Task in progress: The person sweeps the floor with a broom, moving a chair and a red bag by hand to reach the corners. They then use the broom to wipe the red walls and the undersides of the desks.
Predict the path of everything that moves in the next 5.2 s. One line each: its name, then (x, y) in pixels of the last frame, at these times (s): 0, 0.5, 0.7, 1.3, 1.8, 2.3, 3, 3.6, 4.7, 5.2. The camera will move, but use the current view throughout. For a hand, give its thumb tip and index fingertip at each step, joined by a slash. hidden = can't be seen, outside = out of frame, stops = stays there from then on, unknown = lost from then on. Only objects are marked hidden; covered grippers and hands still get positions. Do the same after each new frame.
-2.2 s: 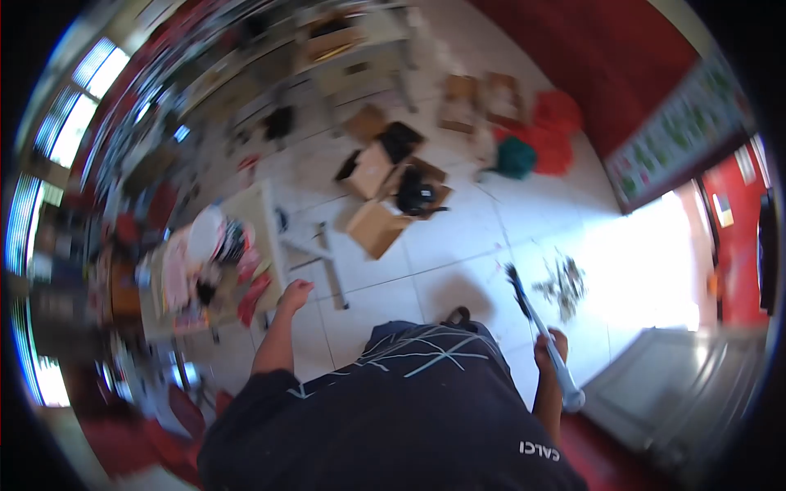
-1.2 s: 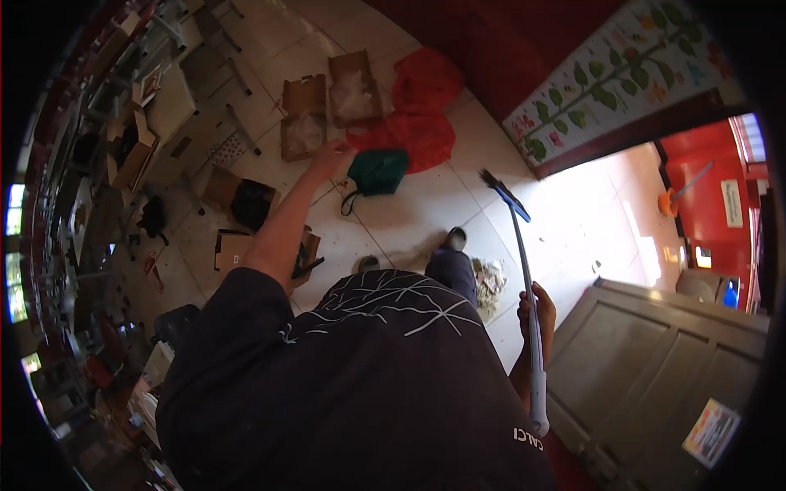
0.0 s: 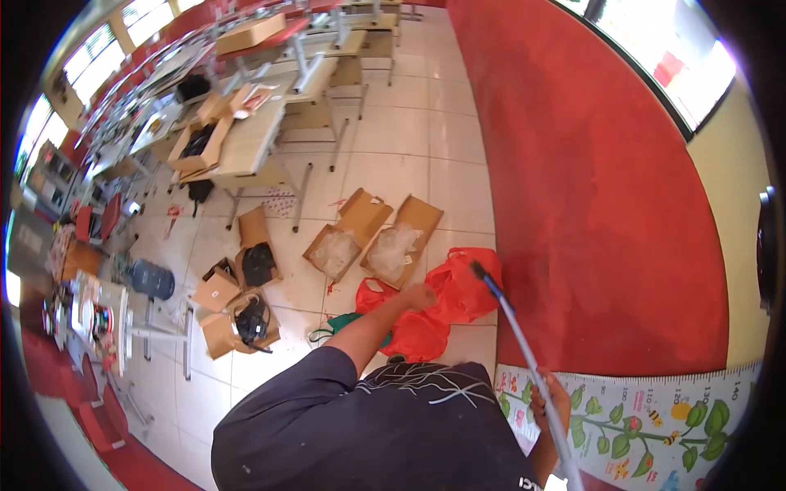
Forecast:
blue broom with black bristles: (526, 350) (576, 211) (572, 176) (534, 122) (510, 86) (483, 55) (447, 32) (445, 17) outside outside
red plastic bag: (467, 282) (467, 282) (467, 282) (467, 282) (467, 282) (409, 134) hidden hidden hidden hidden
left hand: (434, 302)/(429, 299) (360, 325)/(353, 337) (406, 358)/(399, 366) (424, 195)/(420, 199) (414, 117)/(412, 123) (416, 182)/(415, 189) (375, 91)/(374, 96) (381, 50)/(380, 53) (409, 23)/(409, 25) outside
right hand: (553, 378)/(543, 370) (591, 221)/(582, 219) (583, 181)/(574, 182) (547, 131)/(541, 131) (522, 88)/(519, 93) (494, 54)/(492, 58) (447, 30)/(446, 34) (443, 15)/(443, 19) outside outside

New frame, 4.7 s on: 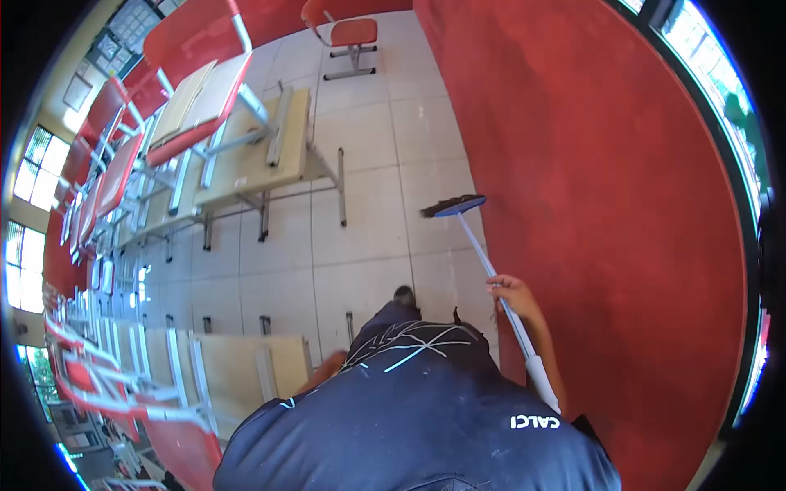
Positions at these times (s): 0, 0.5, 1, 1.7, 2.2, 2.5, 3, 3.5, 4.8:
blue broom with black bristles: (489, 270) (471, 111) (412, 28) (397, 6) outside outside outside outside outside
red chair with metal legs: (346, 34) (346, 34) (346, 34) (346, 34) (346, 34) (346, 34) (347, 33) (310, 46) (337, 20)
left hand: (349, 357)/(351, 357) (369, 115)/(366, 118) (341, 102)/(341, 108) (346, 16)/(334, 17) (311, 13)/(299, 19) (307, 11)/(295, 15) (314, 12)/(312, 17) (277, 28)/(274, 31) outside
right hand: (489, 289)/(487, 284) (479, 121)/(479, 127) (422, 28)/(423, 32) (398, 3)/(399, 7) outside outside outside outside outside

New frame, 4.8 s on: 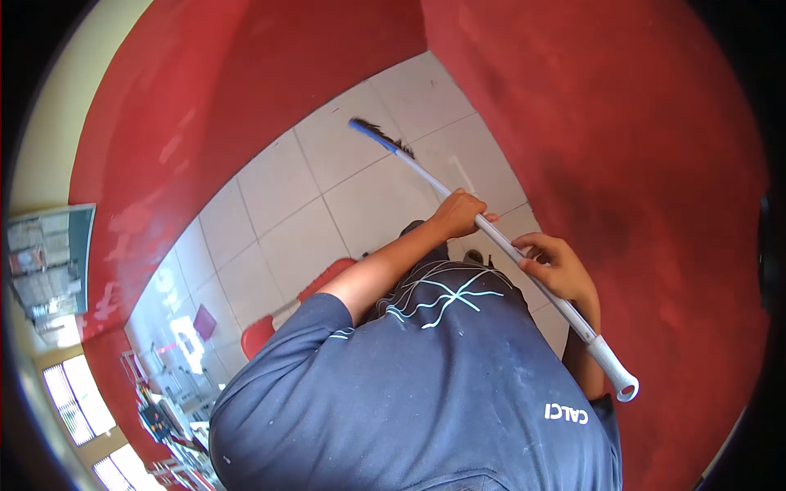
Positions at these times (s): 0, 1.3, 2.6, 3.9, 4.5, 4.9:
blue broom with black bristles: (461, 206) (435, 35) (450, 21) (527, 262) (541, 304) (576, 377)
left hand: (490, 223)/(476, 217) (433, 59)/(434, 61) (449, 58)/(450, 56) (503, 276)/(500, 270) (513, 303)/(512, 304) (541, 388)/(546, 379)
right hand: (524, 261)/(517, 248) (465, 16)/(463, 16) outside/(510, 6) (554, 309)/(549, 315) (549, 354)/(547, 360) (565, 426)/(557, 424)

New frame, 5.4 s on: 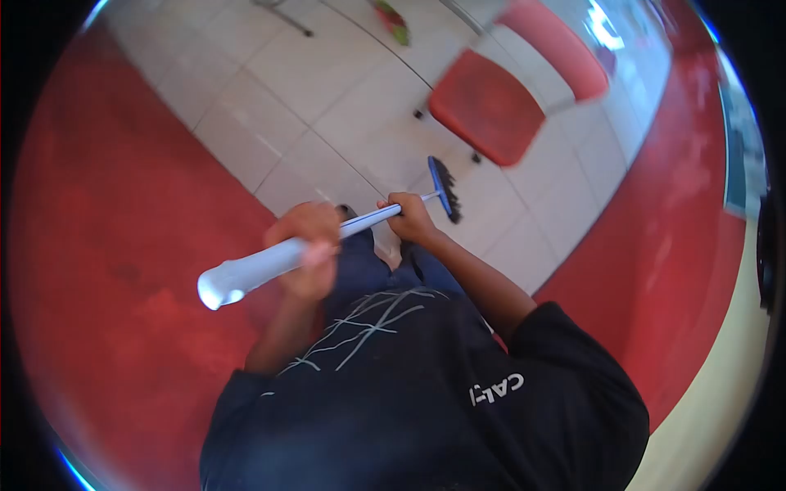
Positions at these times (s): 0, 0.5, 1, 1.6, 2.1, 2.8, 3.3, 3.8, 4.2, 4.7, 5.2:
blue broom with black bristles: (395, 211) (491, 219) (394, 166) (238, 118) (336, 30) outside outside (263, 6) (207, 25) (211, 21) (186, 7)
left hand: (331, 245)/(330, 245) (498, 229)/(496, 229) (442, 255)/(410, 249) (259, 141)/(241, 142) (279, 29)/(274, 33) outside outside outside/(243, 1) outside/(166, 15) (172, 4)/(163, 13) (148, 4)/(142, 10)
right hand: (382, 207)/(390, 205) (479, 221)/(480, 219) (360, 184)/(364, 176) (242, 145)/(240, 140) (347, 59)/(349, 54) outside outside (289, 24)/(286, 22) (226, 63)/(226, 60) (235, 49)/(238, 45) (209, 29)/(210, 25)

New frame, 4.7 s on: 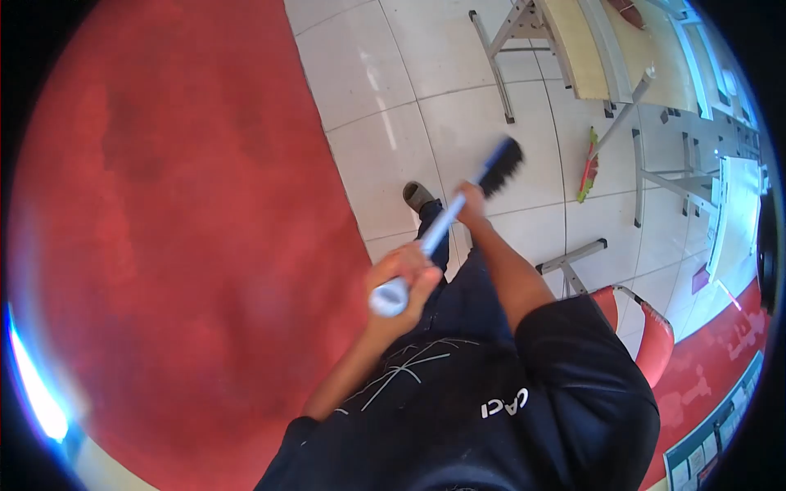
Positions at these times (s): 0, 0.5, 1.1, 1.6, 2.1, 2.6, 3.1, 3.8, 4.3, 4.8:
blue broom with black bristles: (459, 203) (425, 88) (388, 21) (347, 13) (326, 261) (348, 275) (242, 17) (292, 18) (220, 3) outside
left hand: (441, 273)/(417, 287) (363, 114)/(340, 131) outside (311, 22)/outside (377, 213)/(385, 221) (370, 262)/(365, 263) outside/(285, 2) (336, 12)/(340, 22) outside/(282, 9) outside
right hand: (451, 198)/(458, 197) (430, 112)/(432, 104) (404, 69)/(406, 66) (332, 22)/(339, 24) outside/(193, 21) (312, 259)/(321, 259) outside outside unknown

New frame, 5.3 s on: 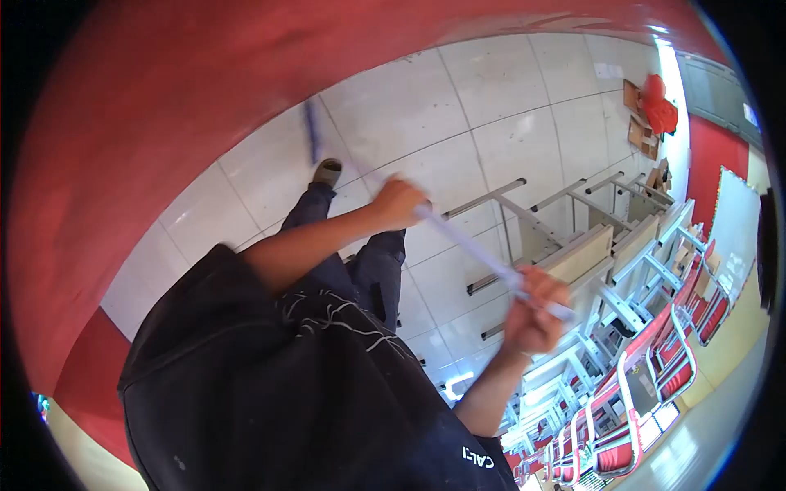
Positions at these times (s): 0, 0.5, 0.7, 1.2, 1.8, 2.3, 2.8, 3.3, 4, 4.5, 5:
blue broom with black bristles: (411, 204) (461, 195) (537, 174) (475, 220) (587, 93) (632, 100) (648, 92) (655, 226) (496, 239) (638, 163) (615, 133)
left hand: (430, 215)/(415, 210) (447, 196)/(445, 191) (531, 167)/(526, 164) (442, 208)/(434, 204) (562, 100)/(562, 98) (610, 112)/(603, 114) (630, 105)/(625, 98) (674, 258)/(670, 250) (548, 246)/(541, 243) (667, 203)/(666, 185) (647, 152)/(653, 145)
right hand: (543, 316)/(544, 303) (545, 230)/(548, 221) (583, 245)/(591, 238) (601, 227)/(578, 233) (666, 130)/(658, 128) (703, 146)/(695, 143) (694, 139)/(687, 137) (642, 220)/(640, 219) (464, 217)/(462, 223) (610, 125)/(610, 130) (581, 110)/(584, 116)

